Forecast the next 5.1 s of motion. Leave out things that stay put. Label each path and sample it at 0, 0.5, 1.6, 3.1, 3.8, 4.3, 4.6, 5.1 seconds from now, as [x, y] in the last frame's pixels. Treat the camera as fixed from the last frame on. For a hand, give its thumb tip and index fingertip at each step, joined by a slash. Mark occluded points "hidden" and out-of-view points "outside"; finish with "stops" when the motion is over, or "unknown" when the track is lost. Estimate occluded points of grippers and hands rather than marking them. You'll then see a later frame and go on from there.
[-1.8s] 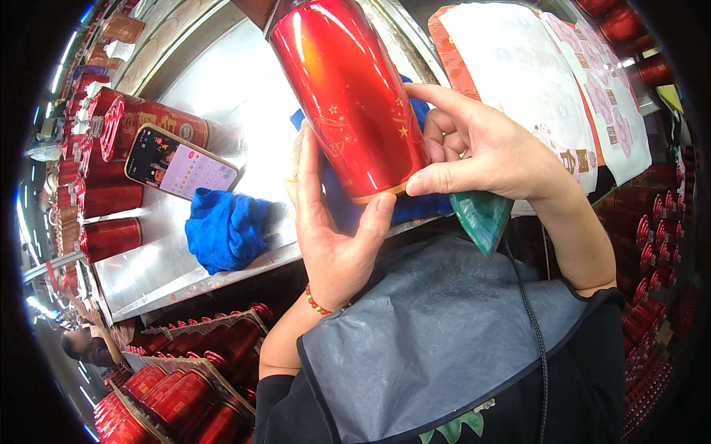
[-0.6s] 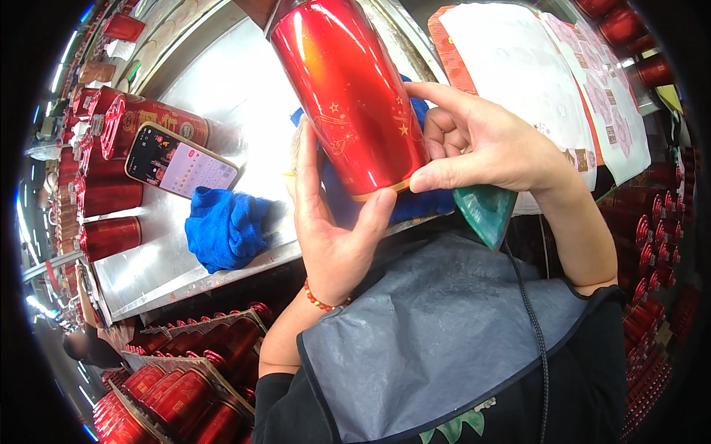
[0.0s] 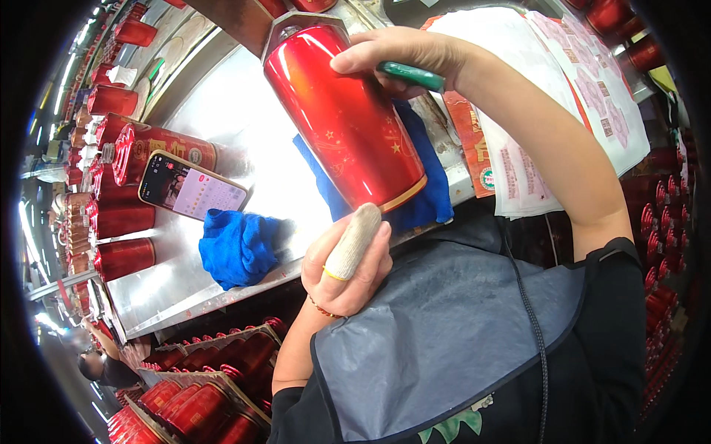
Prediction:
green plastic scraper: [412, 75] [412, 86] [411, 58] [419, 63] [438, 63] [415, 97] [449, 58] [426, 66]
left hand: [373, 238]/[384, 224] [385, 239]/[390, 220] [388, 242]/[387, 224] [386, 238]/[388, 224] [389, 207]/[346, 175] [410, 227]/[421, 213] [392, 198]/[368, 150] [396, 233]/[405, 221]
right hand: [328, 76]/[332, 72] [316, 96]/[336, 76] [320, 76]/[347, 60] [333, 62]/[347, 65] [356, 50]/[358, 64] [315, 91]/[349, 55] [356, 39]/[360, 42] [345, 49]/[354, 64]

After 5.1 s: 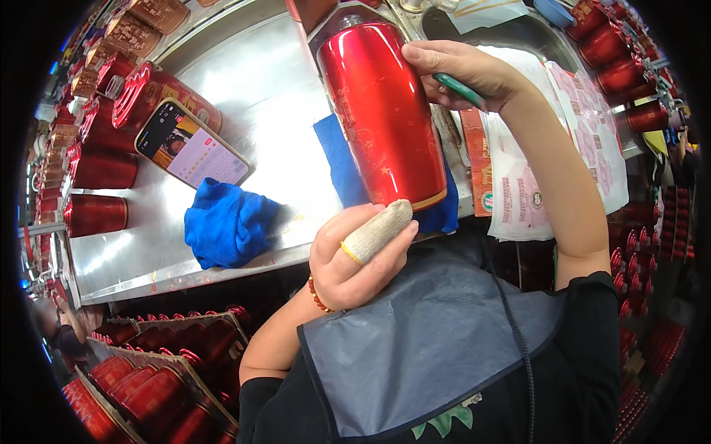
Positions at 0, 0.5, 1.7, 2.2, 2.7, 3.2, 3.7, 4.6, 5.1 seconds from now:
red bottle with gold lettering: [382, 113] [356, 123] [636, 106] [643, 113] stops
green plastic scraper: [459, 90] [424, 78] [643, 116] [670, 96] outside outside outside [480, 145] [552, 225]
left hand: [398, 236]/[415, 226] [398, 216]/[322, 122] [358, 217]/[340, 154] [385, 202]/[374, 144] [288, 217]/[295, 188] [231, 204]/[228, 175] [178, 185]/[149, 161] [101, 63]/[88, 71] [147, 55]/[120, 61]
right hand: [397, 53]/[388, 68] [375, 34]/[373, 66] [650, 97]/[652, 101] unknown

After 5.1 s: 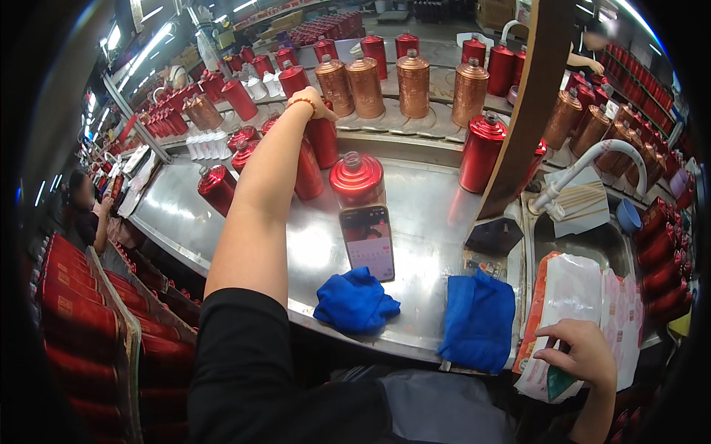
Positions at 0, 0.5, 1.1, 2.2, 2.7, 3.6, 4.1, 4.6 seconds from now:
red bottle with gold lettering: [321, 135] [336, 62] [484, 309] [475, 298] [475, 302] [496, 290] stops
green plastic scraper: [559, 381] [576, 325] [520, 334] [605, 227] [600, 222] [615, 380] [565, 402] [515, 398]
thin gold decal strip: hidden hidden hidden hidden [577, 215] [571, 359] [531, 361] [491, 359]
left hand: [336, 121]/[309, 102] [282, 37]/[274, 7] [476, 245]/[490, 251] [454, 238]/[482, 244] [458, 242]/[477, 240] [523, 384]/[533, 367] [517, 388]/[514, 381] [477, 361]/[477, 356]
right hand: [533, 357]/[540, 336] [551, 283]/[545, 257] [496, 295]/[493, 281] [602, 209]/[605, 211] [607, 202]/[609, 207] [624, 331]/[619, 337] [559, 362]/[568, 330] [499, 364]/[501, 363]

